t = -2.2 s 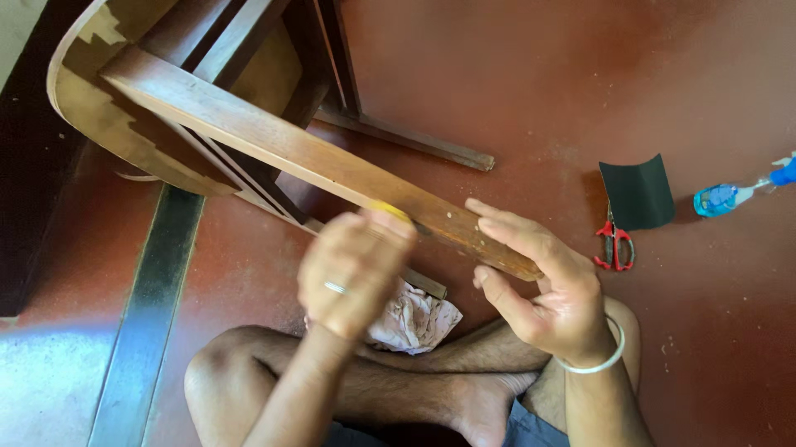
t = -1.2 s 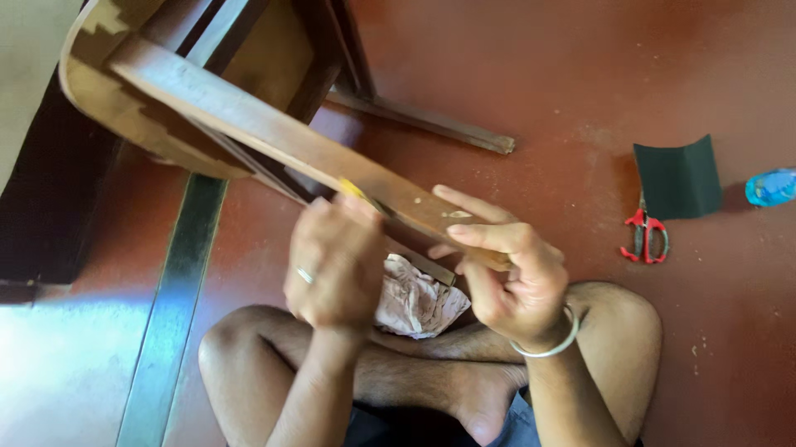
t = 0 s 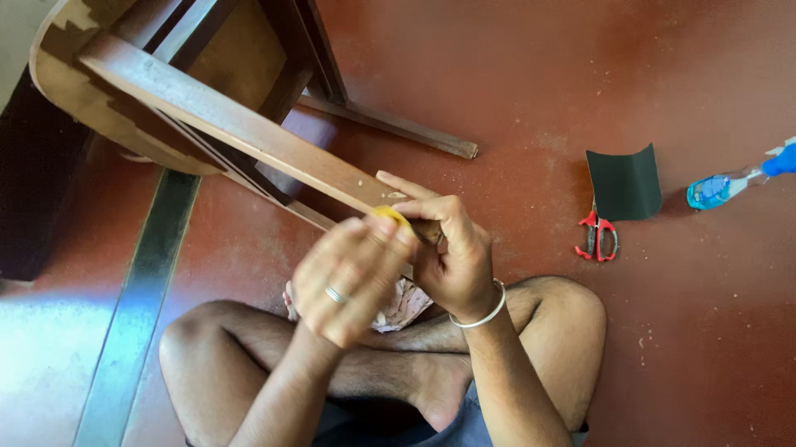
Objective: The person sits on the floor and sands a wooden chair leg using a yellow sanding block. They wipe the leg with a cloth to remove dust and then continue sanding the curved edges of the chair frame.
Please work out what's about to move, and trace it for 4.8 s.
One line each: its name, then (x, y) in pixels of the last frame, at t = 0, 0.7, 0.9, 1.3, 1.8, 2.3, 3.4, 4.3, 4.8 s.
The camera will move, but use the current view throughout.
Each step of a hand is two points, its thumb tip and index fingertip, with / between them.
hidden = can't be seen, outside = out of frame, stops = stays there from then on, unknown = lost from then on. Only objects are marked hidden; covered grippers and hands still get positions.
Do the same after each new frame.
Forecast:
small yellow-backed sandpaper piece: (392, 217) (387, 225) (391, 225) (406, 241) (399, 246) (354, 216) (290, 175) (106, 68) (290, 172)
left hand: (403, 246)/(408, 232) (390, 252)/(395, 233) (411, 254)/(411, 239) (396, 258)/(408, 242) (400, 264)/(402, 251) (367, 227)/(365, 230) (305, 188)/(296, 182) (137, 90)/(119, 76) (309, 198)/(295, 183)
right hand: (399, 222)/(404, 208) (394, 228)/(400, 211) (399, 224)/(401, 210) (385, 236)/(398, 210) (393, 244)/(389, 217) (416, 232)/(393, 213) (418, 233)/(421, 210) (430, 238)/(446, 206) (453, 243)/(473, 218)

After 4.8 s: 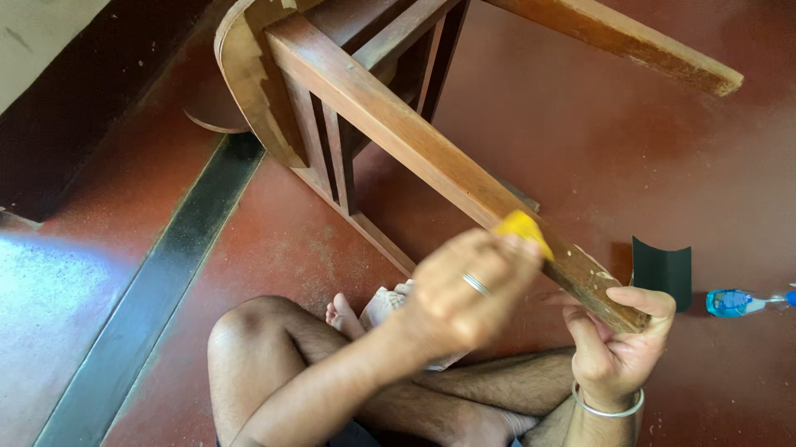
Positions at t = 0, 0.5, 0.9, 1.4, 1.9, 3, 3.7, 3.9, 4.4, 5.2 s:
small yellow-backed sandpaper piece: (524, 231) (371, 117) (337, 91) (500, 243) (494, 247) (448, 214) (418, 267) (414, 266) (400, 271) (381, 279)
pale pink cloth: (396, 313) (396, 313) (396, 313) (396, 313) (396, 313) (396, 313) (411, 322) (405, 329) (422, 310) (442, 322)
left hand: (533, 259)/(538, 247) (379, 138)/(383, 134) (344, 120)/(349, 103) (509, 251)/(515, 252) (494, 258)/(507, 259) (450, 224)/(453, 219) (413, 274)/(415, 268) (409, 275)/(414, 268) (435, 310)/(440, 310) (374, 282)/(372, 276)
right hand: (578, 307)/(620, 294) (575, 308)/(619, 292) (568, 308)/(607, 298) (571, 306)/(609, 296) (570, 309)/(606, 296) (569, 310)/(612, 296) (452, 357)/(463, 330) (430, 341)/(435, 345) (456, 289)/(458, 282) (496, 292)/(478, 292)

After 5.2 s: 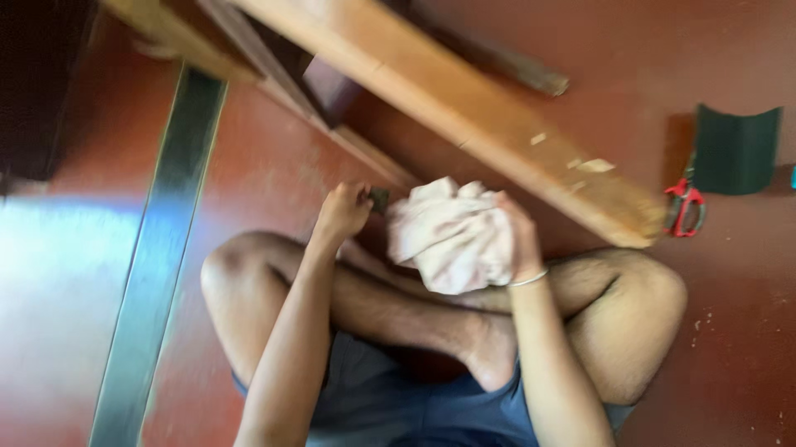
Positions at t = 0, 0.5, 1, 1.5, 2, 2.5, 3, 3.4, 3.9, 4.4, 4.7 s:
pale pink cloth: (450, 236) (456, 243) outside outside (283, 1) (587, 226) (315, 25) outside (382, 85) (550, 223) (439, 319)
left hand: (369, 201)/(367, 195) (451, 231)/(449, 199) outside outside (309, 18)/outside (611, 277)/(614, 216) (305, 54)/(306, 35) outside (396, 114)/(363, 81) (555, 285)/(599, 276) (506, 321)/(534, 270)
right hand: (502, 197)/(481, 199) (491, 199)/(468, 196) (468, 205)/(460, 206) (691, 179)/(689, 150) (559, 127)/(502, 29) (702, 2)/(517, 7) (661, 55)/(556, 38) (584, 72)/(545, 31) (580, 56)/(531, 35) (588, 61)/(530, 39) (558, 77)/(530, 42)

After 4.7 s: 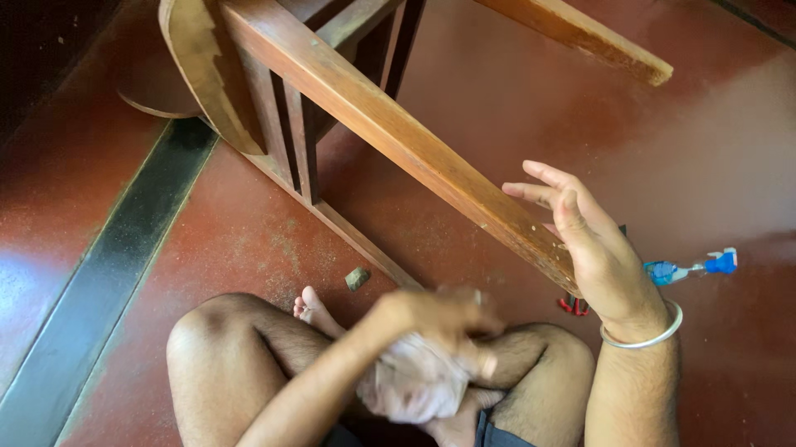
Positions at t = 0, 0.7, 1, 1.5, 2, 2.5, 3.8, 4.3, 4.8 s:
small yellow-backed sandpaper piece: (357, 278) (357, 278) (357, 278) (357, 278) (357, 278) (357, 278) (357, 278) (357, 278) (377, 255)
pale pink cloth: (417, 379) (405, 312) (405, 312) (405, 312) (405, 312) (405, 312) (405, 312) (391, 309) (415, 289)
left hand: (484, 373)/(499, 329) (436, 198)/(439, 211) (438, 197)/(439, 212) (430, 214)/(452, 170) (423, 210)/(447, 186) (400, 169)/(402, 206) (390, 168)/(400, 178) (345, 275)/(338, 263) (366, 258)/(366, 252)
right hand: (568, 192)/(528, 168) (548, 207)/(526, 172) (537, 210)/(524, 173) (531, 215)/(522, 176) (530, 216)/(523, 176) (531, 216)/(526, 173) (566, 207)/(554, 172) (386, 328)/(386, 320) (439, 287)/(438, 304)

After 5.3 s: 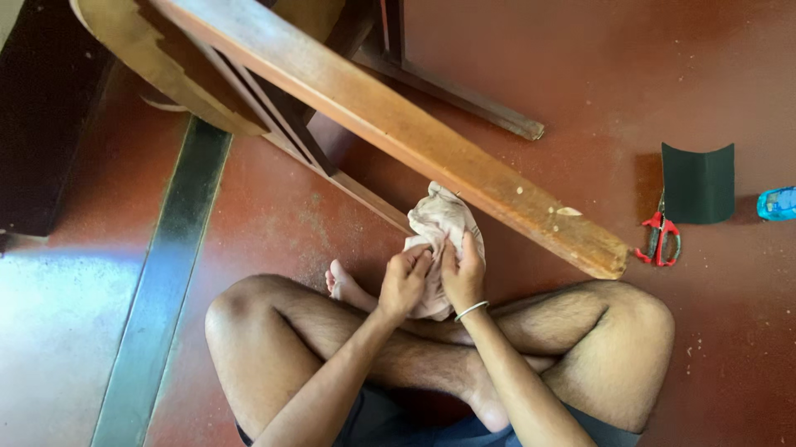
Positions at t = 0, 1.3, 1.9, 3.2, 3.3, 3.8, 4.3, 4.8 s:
small yellow-backed sandpaper piece: hidden (424, 227) (422, 240) outside outside (503, 379) (530, 214) (496, 171)
pale pink cloth: (442, 246) (436, 269) (432, 264) (431, 292) stops
left hand: (427, 254)/(434, 254) (392, 229)/(405, 231) (403, 229)/(410, 230) (429, 293)/(430, 282) (430, 283)/(432, 277) (459, 273)/(457, 260) (470, 212)/(479, 207) (467, 224)/(469, 213)
right hand: (447, 243)/(455, 227) (416, 312)/(415, 299) (433, 273)/(443, 254) (478, 305)/(513, 283) (483, 303)/(520, 283) (488, 281)/(508, 275) (632, 255)/(626, 196) (614, 231)/(539, 228)

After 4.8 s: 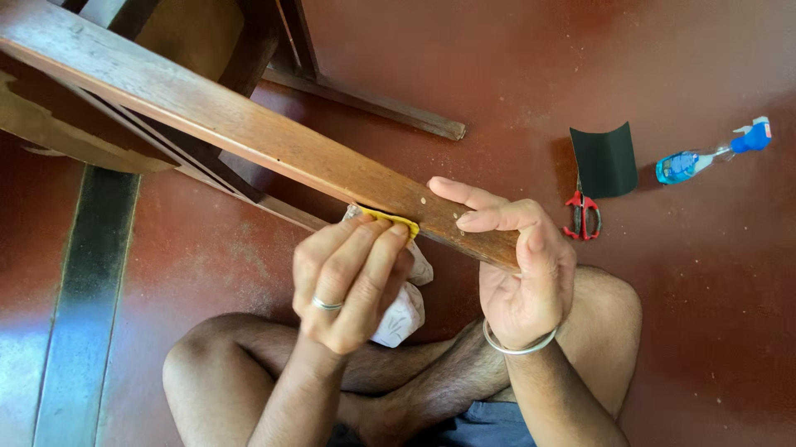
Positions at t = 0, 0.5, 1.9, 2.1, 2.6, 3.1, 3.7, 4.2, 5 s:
small yellow-backed sandpaper piece: (389, 220) (426, 237) (404, 228) (419, 234) (379, 217) (388, 220) (391, 217) (394, 229) (501, 274)
left hand: (405, 241)/(402, 232) (427, 263)/(424, 247) (405, 233)/(404, 234) (415, 240)/(414, 238) (386, 230)/(378, 227) (390, 232)/(386, 231) (387, 224)/(383, 221) (410, 240)/(406, 239) (497, 282)/(508, 280)
right hand: (537, 231)/(473, 234) (538, 232)/(473, 236) (548, 230)/(480, 239) (545, 230)/(477, 239) (545, 231)/(479, 239) (543, 230)/(480, 237) (545, 232)/(479, 239) (530, 239)/(458, 237) (529, 236)/(449, 228)

